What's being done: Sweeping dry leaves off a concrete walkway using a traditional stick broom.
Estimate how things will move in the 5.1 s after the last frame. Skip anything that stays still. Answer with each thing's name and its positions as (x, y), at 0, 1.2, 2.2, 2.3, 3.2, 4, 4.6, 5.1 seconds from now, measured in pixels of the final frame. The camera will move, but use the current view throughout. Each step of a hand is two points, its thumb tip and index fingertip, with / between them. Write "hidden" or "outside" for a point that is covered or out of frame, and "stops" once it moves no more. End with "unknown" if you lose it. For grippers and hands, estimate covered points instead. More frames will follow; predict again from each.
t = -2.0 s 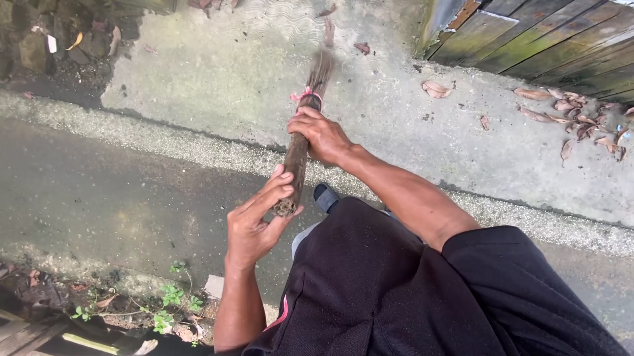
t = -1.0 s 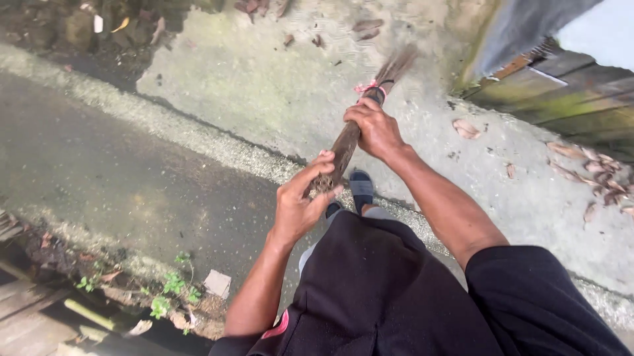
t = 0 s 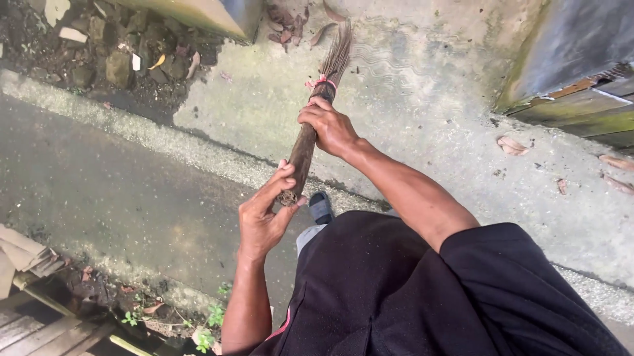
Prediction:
stick broom with pink tie: (317, 109) (296, 117) (467, 212) (496, 230) outside outside outside outside
broad reddish dry leaf: (512, 146) (512, 146) (512, 146) (512, 146) (512, 146) outside (436, 126) (436, 126)
left hand: (306, 200)/(294, 182) (249, 187)/(241, 164) (448, 319)/(458, 301) (467, 343)/(476, 327) outside outside outside outside
right hand: (320, 131)/(302, 125) (304, 141)/(288, 134) (430, 216)/(416, 206) (454, 233)/(439, 221) (532, 334)/(519, 328) (577, 282)/(569, 278) (610, 289)/(599, 281) (575, 281)/(565, 275)

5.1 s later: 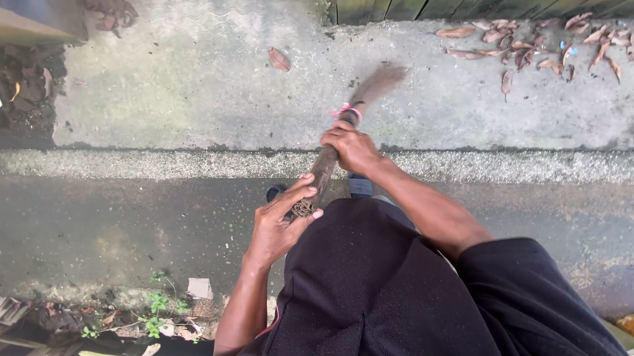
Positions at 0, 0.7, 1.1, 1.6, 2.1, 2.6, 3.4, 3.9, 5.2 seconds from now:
stick broom with pink tie: (341, 132) (216, 146) (152, 145) (112, 130) (105, 102) (58, 103) (3, 99) outside (259, 150)
broad reddish dry leaf: (279, 59) (279, 59) (279, 59) (99, 67) (129, 13) stops
left hand: (322, 213)/(315, 191) (177, 223)/(167, 204) (117, 248)/(98, 233) (89, 215)/(68, 204) (71, 168)/(45, 154) outside outside outside (193, 193)/(183, 173)
right hand: (341, 149)/(325, 147) (244, 158)/(227, 157) (194, 157)/(174, 156) (154, 143)/(132, 143) (151, 122)/(128, 121) (117, 119)/(96, 119) (77, 115)/(53, 112) (50, 110)/(21, 105) (267, 157)/(256, 141)

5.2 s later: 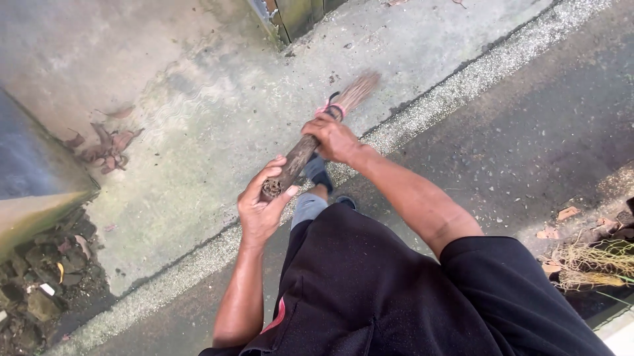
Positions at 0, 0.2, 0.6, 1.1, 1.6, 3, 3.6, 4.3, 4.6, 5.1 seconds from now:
stick broom with pink tie: (321, 130) (310, 116) (354, 25) (319, 27) (391, 28) outside outside outside outside (491, 6)
long thin dry leaf: outside outside outside outside outside outside (316, 64) stops
left hand: (298, 188)/(281, 170) (294, 187)/(275, 166) (350, 89)/(338, 65) (311, 107)/(283, 80) (453, 63)/(432, 48) outside outside outside outside (602, 25)/(589, 13)
right hand: (322, 149)/(306, 137) (311, 138)/(295, 130) (364, 66)/(341, 47) (316, 75)/(299, 71) (386, 74)/(373, 74) outside outside outside (506, 11)/(494, 20) (469, 48)/(460, 52)

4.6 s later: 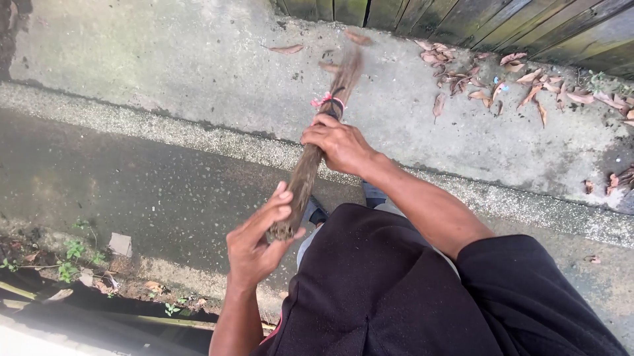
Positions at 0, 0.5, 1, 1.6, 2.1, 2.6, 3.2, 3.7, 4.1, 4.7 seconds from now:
stick broom with pink tie: (321, 133) (282, 132) (300, 123) (259, 155) (201, 142) (196, 129) (224, 151) (314, 155) (325, 155) (422, 152)
long thin dry leaf: (286, 49) (286, 49) (286, 49) (286, 49) (200, 70) (168, 70) (129, 71) (195, 41) stops
tan pointed dry leaf: (331, 67) (313, 77) (300, 85) (300, 85) (276, 81) (249, 77) (244, 75) (223, 46) (254, 32) (254, 32)
pile of dry leaves: (449, 67) (449, 67) (449, 67) (449, 67) (449, 67) (449, 67) (449, 67) (449, 67) (449, 67) (494, 89)
left hand: (303, 232)/(291, 210) (273, 211)/(260, 195) (281, 192)/(266, 175) (230, 247)/(211, 230) (178, 225)/(157, 212) (194, 198)/(178, 186) (208, 232)/(191, 219) (274, 240)/(257, 220) (308, 242)/(300, 223) (409, 226)/(414, 207)
right hand: (325, 146)/(304, 144) (295, 147)/(276, 143) (315, 132)/(299, 129) (284, 165)/(263, 163) (225, 150)/(204, 150) (217, 135)/(206, 137) (245, 161)/(227, 164) (321, 163)/(302, 158) (325, 165)/(307, 157) (405, 161)/(393, 153)

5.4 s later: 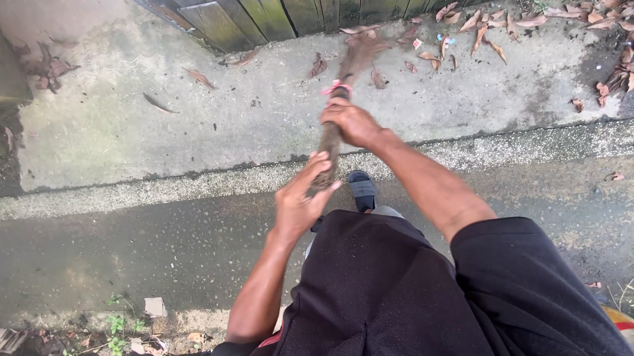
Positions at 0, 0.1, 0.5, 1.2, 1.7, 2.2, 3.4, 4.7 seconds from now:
stick broom with pink tie: (337, 111) (313, 119) (380, 112) (412, 93) (388, 104) (332, 108) (206, 193) (146, 219)
pile of dry leaves: (369, 45) (345, 54) (356, 46) (367, 39) (359, 31) (333, 42) (200, 118) (279, 62)
left hand: (340, 183)/(329, 163) (311, 201)/(299, 181) (351, 198)/(340, 175) (390, 177)/(384, 153) (387, 206)/(390, 187) (337, 180)/(325, 161) (182, 272)/(160, 261) (106, 286)/(91, 276)
right hand: (339, 125)/(324, 126) (317, 136)/(298, 137) (376, 128)/(359, 123) (405, 108)/(390, 104) (391, 125)/(372, 126) (335, 127)/(319, 127) (237, 192)/(218, 195) (187, 218)/(168, 216)

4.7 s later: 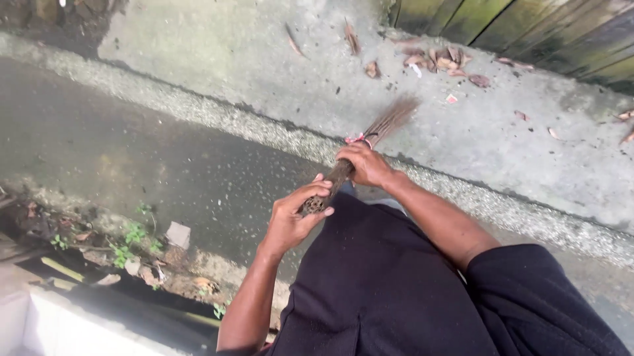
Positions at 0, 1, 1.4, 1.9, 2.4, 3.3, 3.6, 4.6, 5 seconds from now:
stick broom with pink tie: (355, 156) (193, 104) (163, 100) (126, 73) (101, 27) (128, 19) (119, 17) (152, 19) outside
left hand: (335, 211)/(328, 193) (129, 155)/(115, 137) (105, 137)/(89, 117) (68, 132)/(46, 114) (44, 88)/(19, 68) (38, 58)/(18, 32) (46, 61)/(30, 35) (81, 66)/(66, 41) (78, 54)/(59, 29)
right hand: (351, 172)/(336, 162) (222, 122)/(203, 112) (198, 113)/(179, 106) (174, 97)/(152, 90) (145, 58)/(122, 52) (163, 50)/(144, 37) (158, 48)/(139, 34) (188, 49)/(171, 37) (157, 23)/(135, 16)

